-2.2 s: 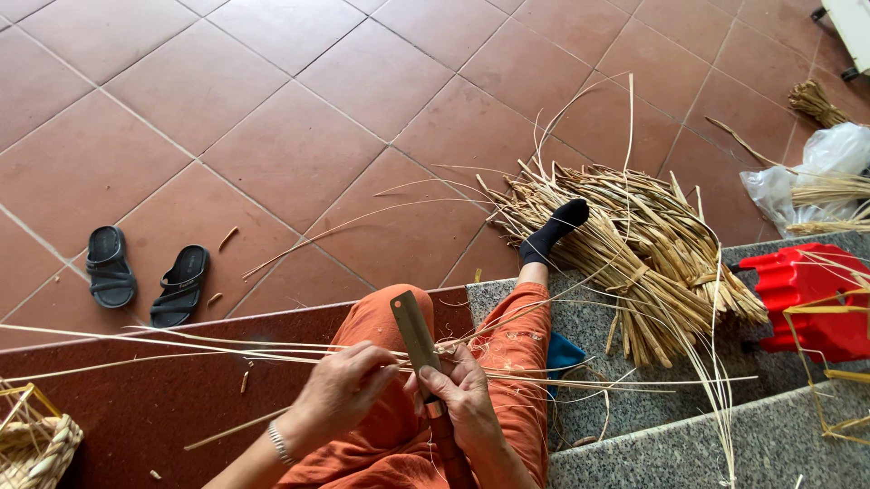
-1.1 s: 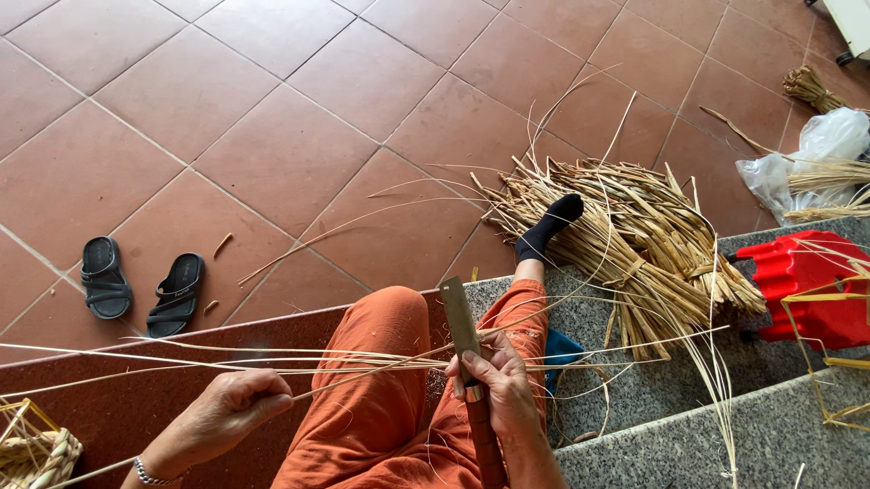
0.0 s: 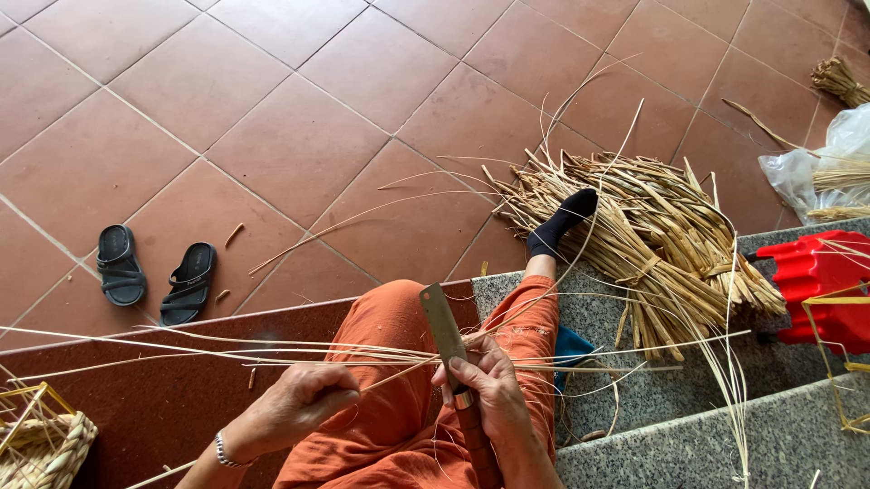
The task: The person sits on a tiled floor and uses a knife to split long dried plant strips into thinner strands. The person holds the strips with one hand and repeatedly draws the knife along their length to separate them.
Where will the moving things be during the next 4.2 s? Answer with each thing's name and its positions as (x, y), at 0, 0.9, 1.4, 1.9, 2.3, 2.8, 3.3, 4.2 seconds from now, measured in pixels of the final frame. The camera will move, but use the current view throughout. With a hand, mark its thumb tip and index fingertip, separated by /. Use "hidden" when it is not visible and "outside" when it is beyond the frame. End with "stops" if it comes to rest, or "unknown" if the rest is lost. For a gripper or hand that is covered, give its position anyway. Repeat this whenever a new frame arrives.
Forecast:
wooden-handled knife: (458, 383) (473, 373) (461, 390) (500, 382) (535, 369) (535, 375) (573, 381) (553, 394)
long thin plant strip: (455, 357) (441, 355) (431, 366) (437, 363) (472, 332) (505, 351) (485, 344) (500, 354)
left hand: (357, 399)/(351, 397) (307, 385)/(313, 375) (386, 388)/(385, 385) (303, 396)/(309, 385) (319, 349)/(329, 328) (465, 355)/(464, 351) (379, 343)/(386, 335) (475, 356)/(476, 351)
right hand: (459, 359)/(460, 348) (469, 346)/(472, 335) (460, 366)/(461, 357) (502, 354)/(500, 342) (540, 342)/(541, 335) (536, 364)/(536, 354) (582, 355)/(586, 346) (559, 367)/(563, 360)

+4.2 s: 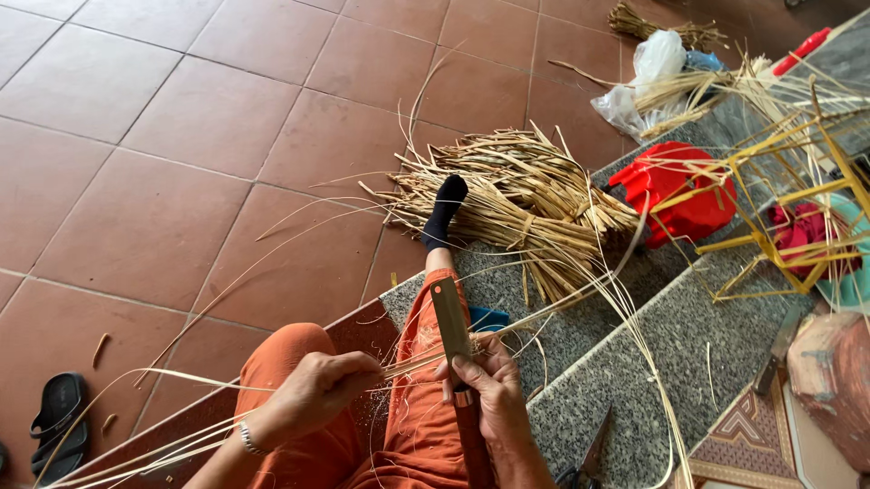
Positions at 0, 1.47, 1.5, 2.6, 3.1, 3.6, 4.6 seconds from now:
wooden-handled knife: (461, 383) (506, 369) (508, 369) (574, 374) (586, 380) (559, 378) (602, 379)
long thin plant strip: (401, 367) (383, 354) (384, 353) (427, 327) (460, 334) (482, 335) (427, 327)
left hand: (376, 380)/(378, 373) (341, 367)/(344, 362) (337, 366)/(339, 361) (284, 322)/(288, 305) (398, 345)/(405, 328) (395, 343)/(402, 334) (319, 323)/(318, 317)
right hand: (458, 356)/(460, 347) (505, 347)/(507, 340) (508, 347)/(509, 339) (579, 342)/(583, 339) (601, 357)/(593, 340) (558, 349)/(561, 333) (607, 348)/(605, 343)

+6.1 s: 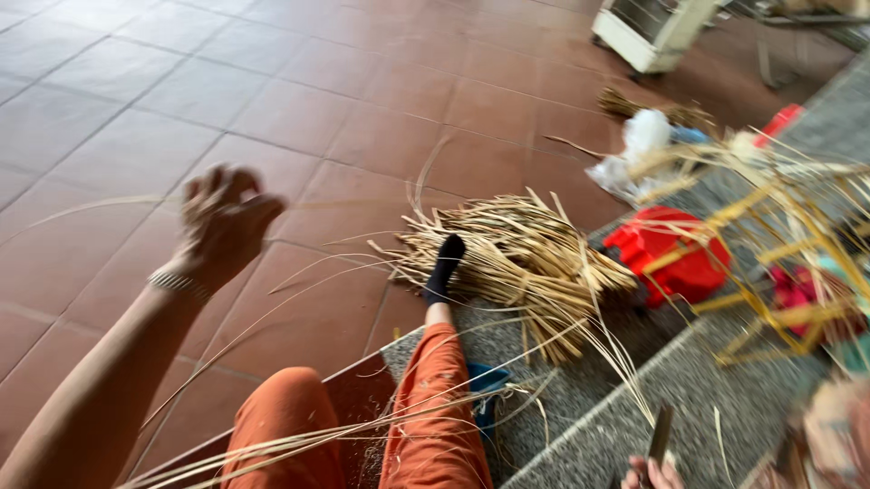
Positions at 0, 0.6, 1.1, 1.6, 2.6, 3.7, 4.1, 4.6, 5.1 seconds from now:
wooden-handled knife: (655, 465) hidden hidden hidden outside outside (365, 464) (354, 470) (344, 479)
long thin plant strip: (150, 200) (66, 266) (29, 296) outside stops
long thin plant strip: hidden hidden hidden hidden (242, 462) (288, 439) (325, 432) (400, 402) (453, 399)
left hand: (274, 211)/(279, 210) (310, 193)/(312, 183) unknown
right hand: (646, 440)/(638, 433) (626, 302)/(622, 295) (568, 234)/(569, 228) unknown

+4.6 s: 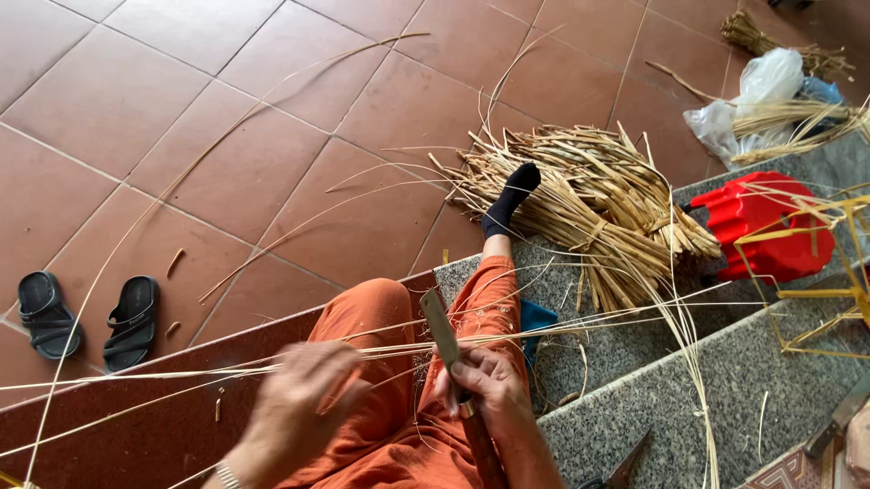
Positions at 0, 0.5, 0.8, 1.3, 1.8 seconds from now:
wooden-handled knife: (459, 388) (446, 393) (433, 404) (441, 400) (474, 383)
long thin plant strip: (510, 337) (566, 345) (507, 255) (517, 250) (531, 280)
left hand: (349, 381)/(344, 353) (413, 387)/(411, 376) (406, 387)/(412, 379) (397, 401)/(405, 401) (374, 418)/(381, 420)
right hand: (458, 363)/(439, 353) (443, 374)/(427, 358) (427, 384)/(419, 366) (435, 379)/(432, 365) (469, 356)/(469, 345)

